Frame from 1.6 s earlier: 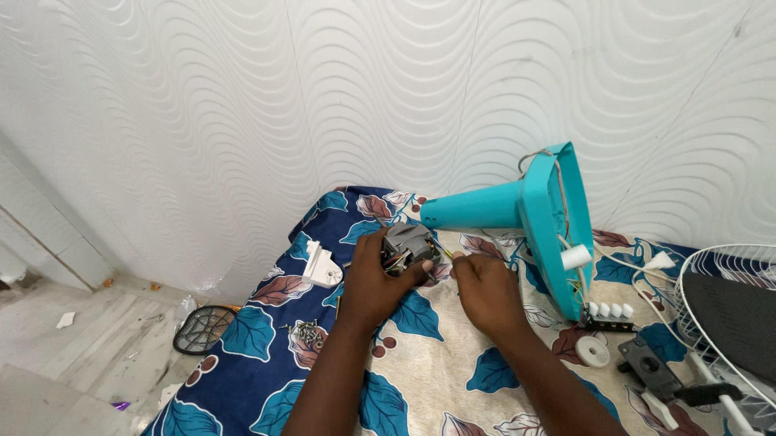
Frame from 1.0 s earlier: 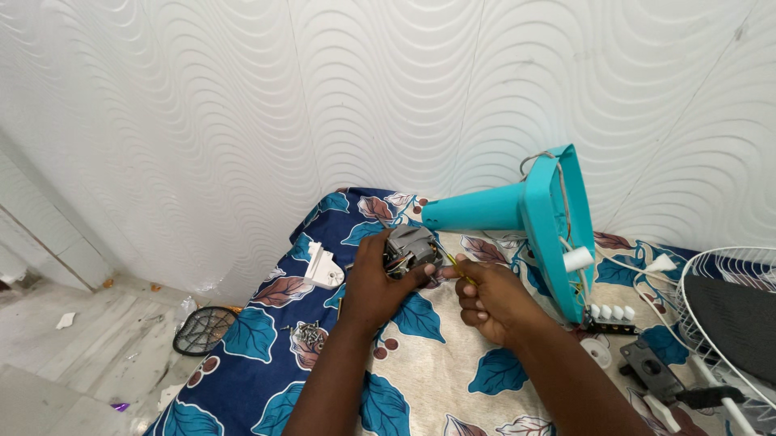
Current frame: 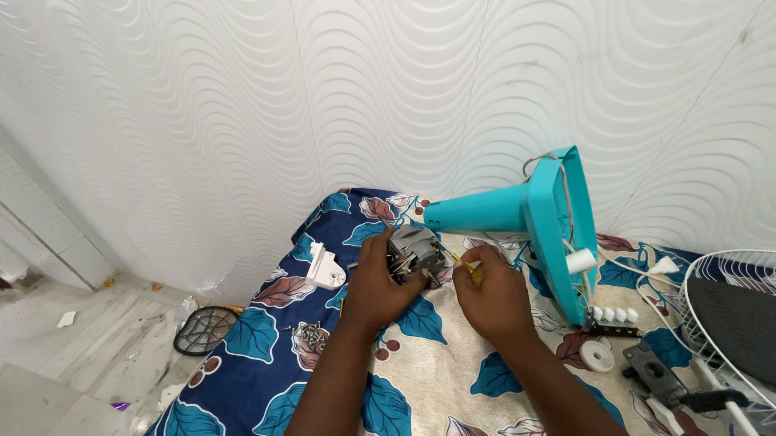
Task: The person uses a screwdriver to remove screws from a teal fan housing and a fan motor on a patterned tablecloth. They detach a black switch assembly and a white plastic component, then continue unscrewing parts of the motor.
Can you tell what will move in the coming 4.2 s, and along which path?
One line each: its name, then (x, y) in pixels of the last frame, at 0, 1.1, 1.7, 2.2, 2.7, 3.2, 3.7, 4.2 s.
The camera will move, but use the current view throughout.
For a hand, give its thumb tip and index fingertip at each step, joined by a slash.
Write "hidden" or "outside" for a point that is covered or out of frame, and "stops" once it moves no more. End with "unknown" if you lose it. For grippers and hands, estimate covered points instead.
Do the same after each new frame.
yellow-handled screwdriver: (467, 265) (443, 277) (426, 265) (439, 276) (455, 275) (472, 274) (471, 265) (469, 268)
left hand: (427, 275)/(391, 227) (430, 272)/(395, 228) (428, 275)/(397, 228) (431, 271)/(396, 226) (432, 272)/(395, 226) (433, 267)/(393, 228) (427, 269)/(399, 225) (419, 258)/(405, 254)
right hand: (456, 264)/(466, 260) (437, 283)/(441, 266) (429, 279)/(437, 276) (428, 267)/(432, 270) (449, 258)/(440, 281) (476, 251)/(461, 271) (450, 264)/(466, 275) (442, 277)/(461, 277)

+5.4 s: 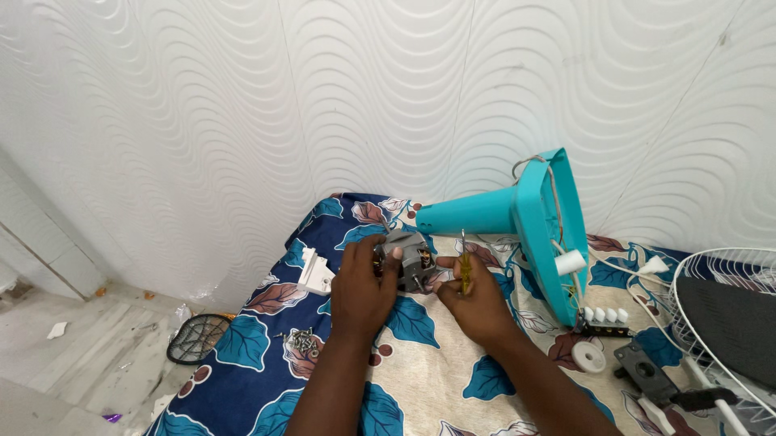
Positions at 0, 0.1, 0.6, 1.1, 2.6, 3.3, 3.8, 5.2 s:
grey metal fan motor: (407, 258) (408, 258) (413, 257) (417, 256) (422, 245) (410, 238) stops
yellow-handled screwdriver: (464, 269) (462, 269) (470, 267) (461, 267) (493, 261) (475, 272) (492, 273) (475, 267)
left hand: (399, 251)/(383, 239) (399, 252)/(385, 239) (397, 254)/(388, 243) (382, 248)/(374, 235) (394, 258)/(398, 235) (392, 268)/(396, 246) stops
right hand: (436, 285)/(447, 273) (434, 287)/(444, 272) (439, 283)/(458, 272) (419, 288)/(445, 269) (457, 268)/(476, 264) (445, 268)/(464, 274) (446, 265)/(464, 256) (440, 265)/(456, 253)

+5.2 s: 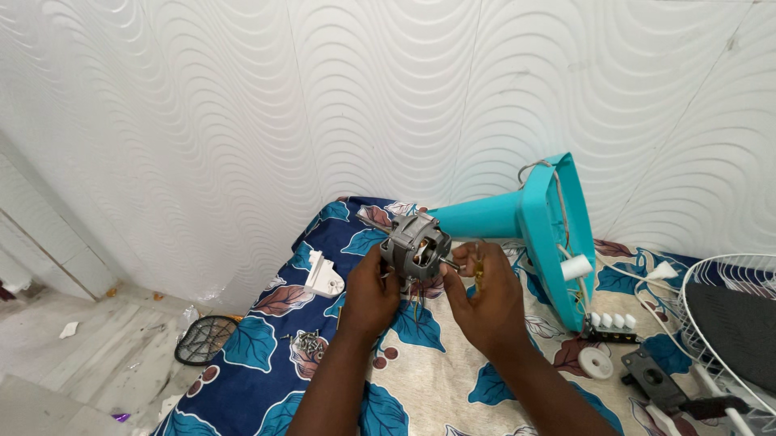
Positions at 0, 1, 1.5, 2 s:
right hand: (444, 269)/(461, 257) (452, 260)/(476, 273) (448, 269)/(466, 266) (441, 276)/(463, 262)

